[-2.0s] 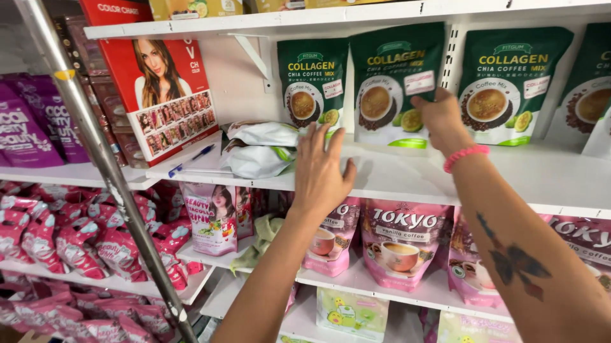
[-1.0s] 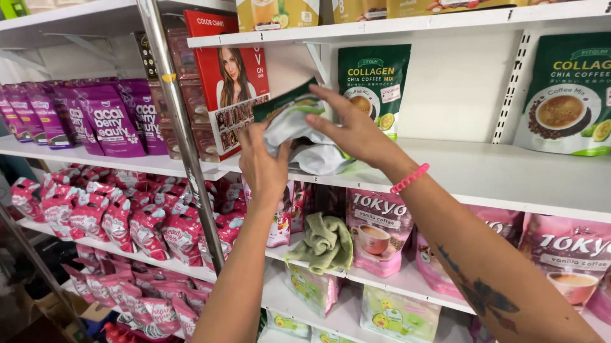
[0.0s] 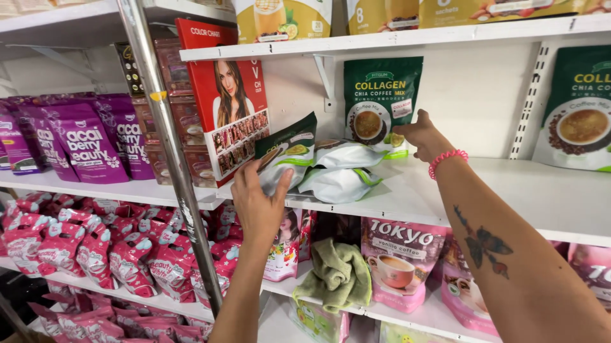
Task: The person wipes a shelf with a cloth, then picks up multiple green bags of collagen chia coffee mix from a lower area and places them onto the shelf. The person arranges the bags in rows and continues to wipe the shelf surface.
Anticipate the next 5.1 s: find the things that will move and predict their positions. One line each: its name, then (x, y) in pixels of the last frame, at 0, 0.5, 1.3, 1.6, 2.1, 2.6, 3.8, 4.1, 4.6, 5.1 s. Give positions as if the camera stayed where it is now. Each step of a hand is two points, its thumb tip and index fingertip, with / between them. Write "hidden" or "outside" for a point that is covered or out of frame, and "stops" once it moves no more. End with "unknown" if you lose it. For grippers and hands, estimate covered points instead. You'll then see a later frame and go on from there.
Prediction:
green collagen coffee bag: (380, 105) (381, 96) (383, 100) (399, 97) (315, 111) (237, 152) (255, 151) (234, 147) stops
left hand: (289, 173)/(257, 162) (239, 170)/(237, 164) (228, 171)/(225, 162) (256, 167)/(251, 153) (360, 211)/(324, 156) (231, 208)/(190, 165) (255, 155)/(227, 139) (261, 150)/(227, 135) (272, 161)/(240, 136) (312, 162)/(282, 127)
right hand: (392, 129)/(420, 112) (393, 128)/(419, 104) (421, 107)/(426, 106) (468, 105)/(459, 99) (385, 98)/(390, 85) (277, 160)/(272, 144) (382, 159)/(391, 126) (404, 175)/(411, 142) (287, 192)/(287, 146) (325, 180)/(332, 136)

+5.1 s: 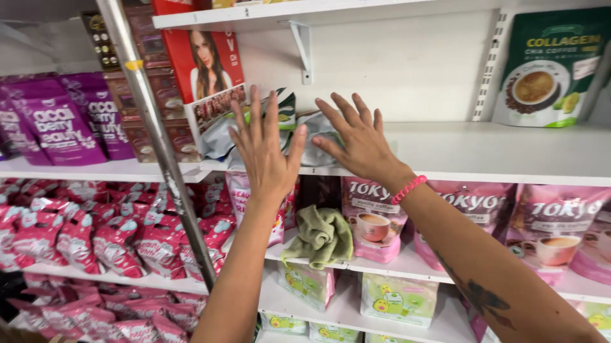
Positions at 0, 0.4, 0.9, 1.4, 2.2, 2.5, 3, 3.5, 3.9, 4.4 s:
green collagen coffee bag: (546, 70) (546, 70) (546, 70) (546, 70) (574, 66) (581, 62) (534, 75) (343, 90) (305, 101) (347, 94)
left hand: (301, 127)/(271, 93) (454, 130)/(431, 85) outside/(563, 77) (605, 100)/(554, 77) (599, 96)/(542, 82) outside/(577, 62) (610, 102)/(538, 58) (367, 83)/(317, 75) (315, 90)/(277, 80) (369, 98)/(337, 66)
right hand: (314, 146)/(319, 103) (442, 131)/(454, 89) (604, 118)/outside (596, 98)/outside (607, 74)/(605, 70) outside/(605, 68) (599, 68)/(575, 65) (388, 99)/(376, 78) (337, 100)/(338, 92) (378, 109)/(384, 76)

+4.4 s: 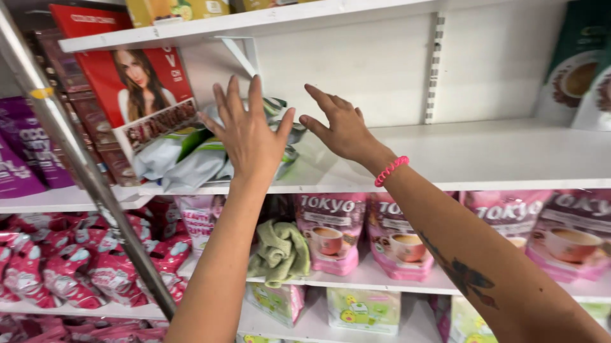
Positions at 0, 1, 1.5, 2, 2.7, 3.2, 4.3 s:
green collagen coffee bag: (597, 95) (597, 95) (605, 61) (556, 77) (318, 97) (220, 121) (317, 127)
green collagen coffee bag: hidden outside outside outside (391, 96) (345, 128) (340, 148)
left hand: (290, 112)/(252, 81) outside/(600, 71) (608, 104)/(558, 91) (562, 110)/(524, 101) (325, 141)/(291, 131) (180, 136)/(190, 135) (317, 129)/(305, 102)
right hand: (302, 123)/(308, 87) outside outside outside (430, 102)/(426, 88) (357, 112)/(367, 115) (324, 135)/(329, 133)

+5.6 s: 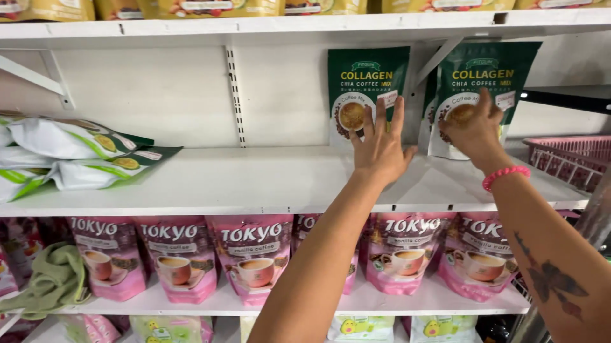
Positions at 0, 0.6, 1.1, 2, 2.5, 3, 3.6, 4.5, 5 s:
green collagen coffee bag: (366, 95) (366, 95) (366, 95) (389, 89) (356, 94) (319, 88) (207, 99) (27, 98) (35, 106)
green collagen coffee bag: (475, 98) (488, 100) (462, 118) (263, 100) (260, 98) (254, 94) (34, 95) outside outside
left hand: (413, 151)/(399, 99) (423, 143)/(390, 106) (430, 127)/(373, 114) (258, 129)/(236, 119) (252, 129)/(232, 123) (248, 130)/(225, 124) outside outside outside
right hand: (439, 129)/(488, 87) (483, 122)/(504, 109) (465, 122)/(450, 122) (388, 105)/(441, 84) (363, 111)/(366, 94) (302, 139)/(304, 108) (217, 103)/(215, 106) (35, 87)/(86, 112) (8, 74)/(48, 53)

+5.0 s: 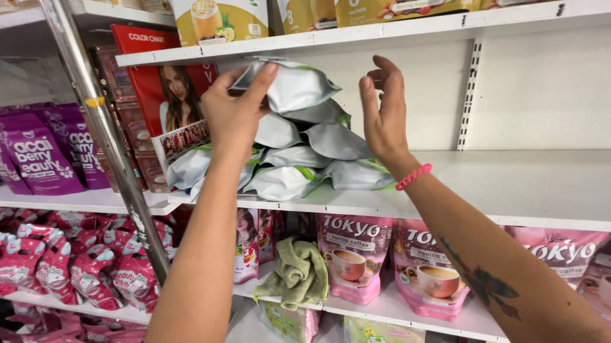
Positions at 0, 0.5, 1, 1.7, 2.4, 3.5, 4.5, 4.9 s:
green collagen coffee bag: (291, 87) (295, 87) (312, 78) stops
left hand: (269, 65)/(260, 73) (280, 80)/(255, 103) (295, 92)/(255, 80) (547, 141)/(510, 91) outside outside outside outside
right hand: (363, 81)/(377, 59) (321, 97)/(327, 87) (338, 122)/(349, 79) (587, 139)/outside outside outside outside outside

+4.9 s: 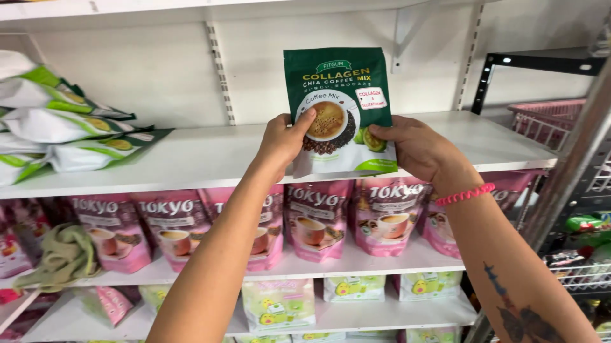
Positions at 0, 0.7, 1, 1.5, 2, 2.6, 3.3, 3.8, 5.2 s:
green collagen coffee bag: (339, 112) (208, 128) (156, 141) (111, 119) (21, 93) (121, 86) (166, 114) (53, 126) (53, 126)
light green cloth: (60, 257) (60, 257) (60, 257) (60, 257) (60, 257) (60, 257) (60, 257) (60, 257) (6, 256)
left hand: (314, 111)/(307, 128) (193, 128)/(203, 140) (139, 139)/(157, 146) (90, 160)/(84, 145) (23, 137)/(8, 118) (61, 153)/(46, 127) (24, 159)/(9, 137) (40, 159)/(26, 137) (5, 262)/outside
right hand: (373, 127)/(362, 126) (251, 146)/(250, 141) (202, 156)/(203, 149) (175, 128)/(176, 128) (94, 144)/(140, 59) (184, 116)/(187, 89) (182, 102)/(194, 93) (84, 100)/(107, 95) (34, 248)/(41, 240)

